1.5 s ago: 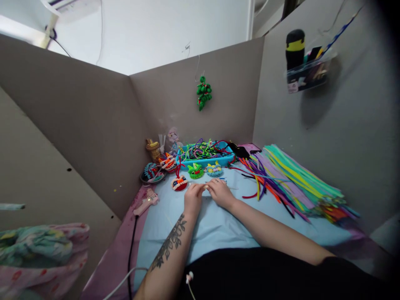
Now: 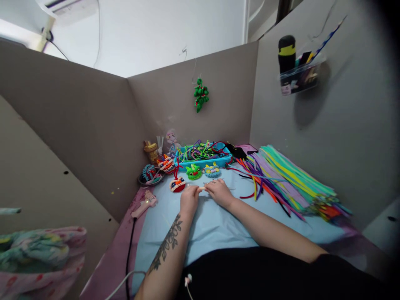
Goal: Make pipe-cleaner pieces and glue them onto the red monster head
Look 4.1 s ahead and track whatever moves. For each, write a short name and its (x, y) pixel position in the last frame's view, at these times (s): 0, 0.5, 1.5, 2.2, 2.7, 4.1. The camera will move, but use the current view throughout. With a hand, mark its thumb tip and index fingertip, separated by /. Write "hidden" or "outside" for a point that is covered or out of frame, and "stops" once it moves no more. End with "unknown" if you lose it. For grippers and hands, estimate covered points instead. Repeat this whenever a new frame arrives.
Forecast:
left hand: (200, 189)/(201, 190) (201, 189)/(199, 185) (197, 187)/(196, 185) (184, 180)/(181, 180) (200, 190)/(199, 187) (199, 187)/(199, 186)

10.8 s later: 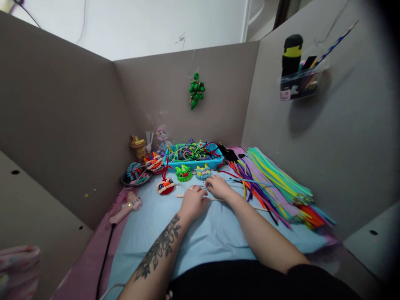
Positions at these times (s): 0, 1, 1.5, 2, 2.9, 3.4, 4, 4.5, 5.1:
coiled white pipe cleaner: (181, 196) (185, 196) (184, 196) (184, 196) (184, 199) (184, 198) (184, 196) (188, 196) (190, 193)
long white pipe cleaner: (214, 199) (180, 211) (162, 219) (150, 214) (155, 216) (157, 216) (198, 191) (197, 193) (194, 191)
left hand: (207, 199)/(208, 197) (177, 204)/(183, 200) (187, 207)/(192, 204) (187, 198)/(190, 199) (190, 200)/(190, 197) (191, 201)/(193, 200) (175, 197)/(180, 194) (184, 195)/(184, 196) (188, 195)/(189, 193)
right hand: (205, 185)/(205, 181) (200, 204)/(200, 206) (202, 201)/(199, 204) (197, 196)/(195, 199) (194, 199)/(189, 199) (196, 198)/(190, 197) (226, 178)/(221, 175) (200, 193)/(195, 190) (195, 192)/(194, 191)

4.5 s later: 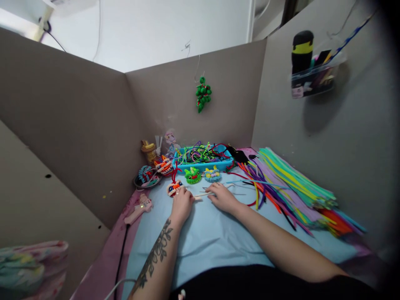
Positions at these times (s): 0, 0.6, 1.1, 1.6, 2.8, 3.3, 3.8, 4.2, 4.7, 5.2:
coiled white pipe cleaner: (198, 198) (200, 195) (200, 193) (200, 194) (199, 194) (200, 194) (199, 193) (199, 196) (204, 190) (204, 192)
long white pipe cleaner: (206, 195) (204, 194) (206, 192) (204, 194) (202, 193) (202, 194) (203, 193) (202, 196) (198, 196) (211, 191)
red monster head: (175, 188) (175, 188) (175, 188) (175, 188) (175, 188) (175, 188) (175, 188) (175, 188) (177, 188) (194, 186)
left hand: (193, 197)/(194, 198) (198, 197)/(199, 195) (193, 195)/(194, 192) (197, 197)/(197, 193) (198, 197)/(197, 194) (199, 196)/(197, 194) (197, 194)/(196, 193) (199, 197)/(198, 195) (170, 172)/(169, 170) (189, 175)/(186, 181)

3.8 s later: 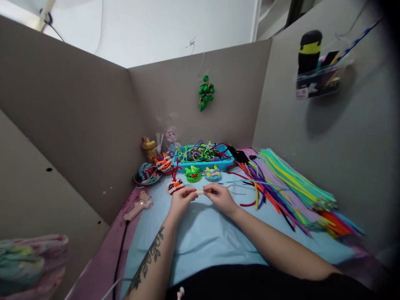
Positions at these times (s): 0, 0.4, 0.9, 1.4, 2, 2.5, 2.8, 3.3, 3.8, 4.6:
coiled white pipe cleaner: (200, 192) (199, 194) (205, 188) (205, 191) (198, 199) (196, 203) (203, 193) (206, 187) stops
long white pipe cleaner: (204, 192) (203, 194) (199, 194) (212, 189) (211, 196) (211, 194) (221, 188) (227, 185) (227, 184) (201, 193)
red monster head: (175, 187) (175, 187) (177, 186) (195, 184) (192, 193) (194, 194) (198, 190) (199, 182) (200, 184) (183, 181)
left hand: (198, 193)/(197, 191) (200, 195)/(198, 193) (171, 170)/(170, 168) (190, 173)/(187, 179) (191, 179)/(191, 181) (193, 181)/(193, 184) (191, 178)/(193, 179) (188, 178)/(191, 174) (192, 179)/(194, 177) (190, 184)/(190, 176)
right hand: (205, 192)/(204, 192) (203, 195)/(200, 196) (207, 189)/(203, 187) (205, 189)/(203, 193) (204, 200)/(202, 198) (200, 202)/(199, 203) (201, 196)/(205, 184) (205, 190)/(205, 179) (205, 191)/(208, 187) (205, 191)/(207, 189)

